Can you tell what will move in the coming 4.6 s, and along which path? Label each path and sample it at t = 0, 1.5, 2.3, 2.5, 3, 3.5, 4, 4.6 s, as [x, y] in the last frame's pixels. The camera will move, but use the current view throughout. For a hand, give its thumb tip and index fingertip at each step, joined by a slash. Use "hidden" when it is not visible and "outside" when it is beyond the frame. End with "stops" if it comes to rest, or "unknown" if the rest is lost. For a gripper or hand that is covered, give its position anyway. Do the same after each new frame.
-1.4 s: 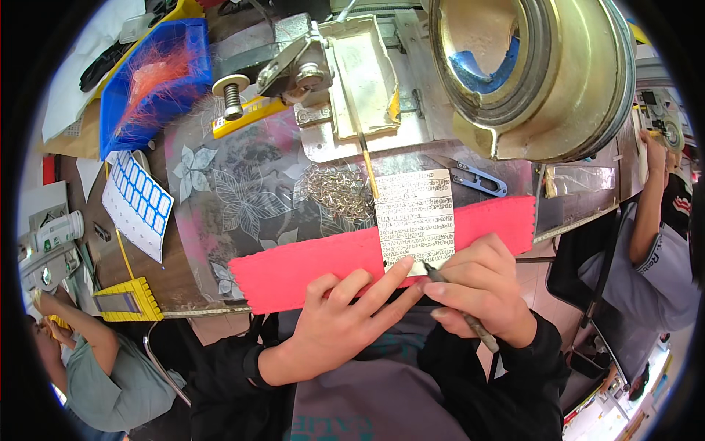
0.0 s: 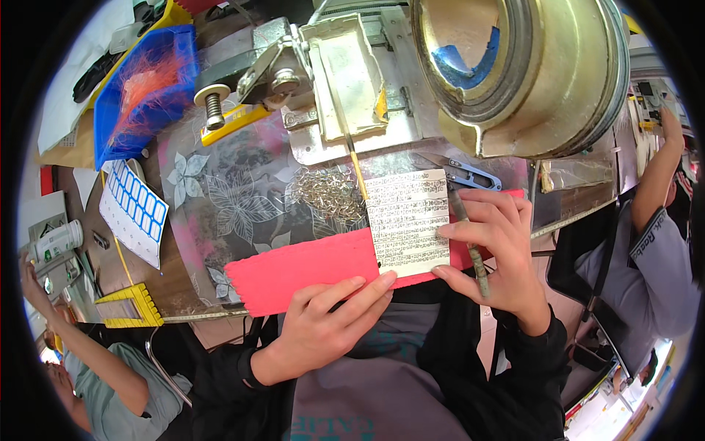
small handwritten notepad: [409, 222] [510, 212] [567, 141] [578, 149] [470, 267] [401, 257] stops
gray-green pen: [471, 245] [562, 257] [592, 194] [603, 208] [530, 287] [510, 289] [438, 351] [439, 356]
left hand: [360, 311]/[383, 296] [349, 312]/[381, 299] [339, 307]/[369, 298] [338, 309]/[366, 299] [395, 326]/[395, 271] [378, 319]/[385, 316] [381, 314]/[391, 303] [378, 316]/[389, 304]
right hand: [440, 267]/[445, 229] [524, 229]/[548, 222] [580, 166]/[585, 160] [588, 179]/[597, 173] [485, 280]/[504, 274] [455, 324]/[475, 279] [409, 357]/[416, 357] [415, 361]/[417, 363]

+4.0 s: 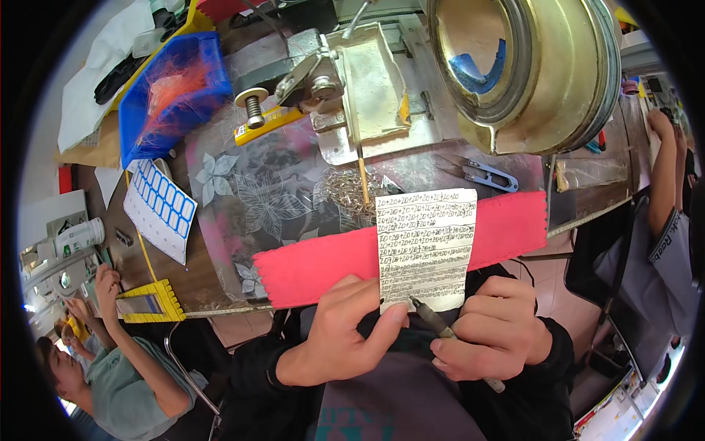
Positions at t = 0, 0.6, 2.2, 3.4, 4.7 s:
small handwritten notepad: [425, 251] [422, 251] hidden [405, 253] [404, 252]
gray-green pen: [457, 344] [458, 349] [459, 347] [476, 344] [491, 344]
right hand: [429, 350]/[436, 349] [435, 354]/[437, 355] [436, 348]/[439, 346] [451, 346]/[456, 345] [463, 343]/[473, 344]

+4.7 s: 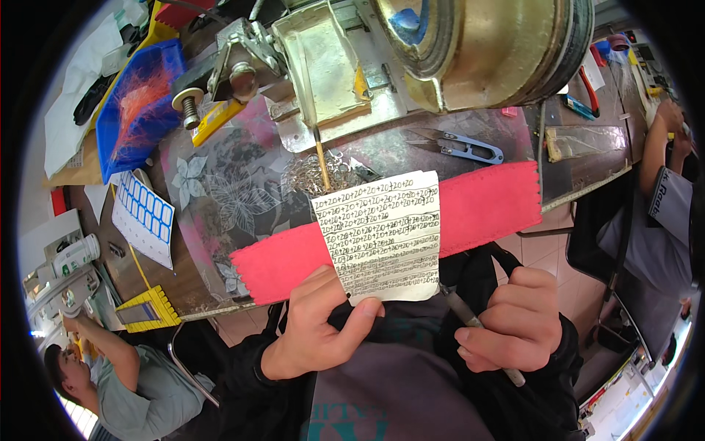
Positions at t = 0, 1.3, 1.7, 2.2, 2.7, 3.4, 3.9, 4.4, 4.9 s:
gray-green pen: [481, 334] [421, 345] [432, 346] [432, 341] [442, 341] [451, 340] [460, 337] [460, 337] [476, 336]
left hand: [370, 301]/[378, 300] [379, 306]/[388, 286] [377, 304]/[388, 284] [379, 299]/[390, 285] [381, 300]/[390, 285] [380, 302]/[389, 287] [380, 303]/[386, 290] [378, 301]/[384, 295] [378, 298]/[382, 296]
right hand: [451, 333]/[460, 334] [412, 342]/[411, 347] [417, 342]/[417, 348] [416, 339]/[416, 343] [427, 340]/[424, 344] [430, 341]/[433, 342] [437, 335]/[442, 336] [437, 339]/[443, 339] [449, 338]/[457, 336]

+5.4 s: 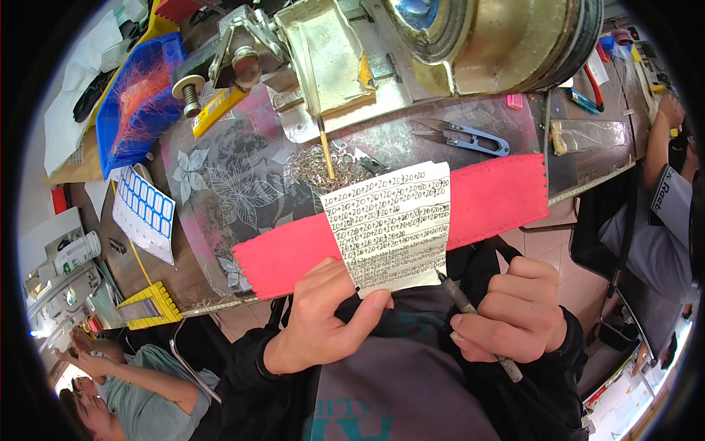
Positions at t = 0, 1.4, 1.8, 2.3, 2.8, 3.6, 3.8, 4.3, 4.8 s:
small handwritten notepad: [390, 228] [443, 256] [583, 141] [587, 83] [596, 72] hidden hidden hidden hidden
gray-green pen: [479, 324] [512, 294] [606, 213] [617, 134] [579, 247] [463, 278] [460, 285] [460, 294] [453, 294]
left hand: [382, 293]/[387, 289] [402, 309]/[407, 298] [399, 341]/[421, 331] unknown
right hand: [451, 324]/[460, 321] [459, 296]/[487, 289] [577, 185]/[594, 189] [601, 116]/[608, 119] [549, 246]/[537, 196] [405, 277]/[412, 259] [401, 283]/[416, 260] [399, 293]/[425, 266] [393, 289]/[426, 269]

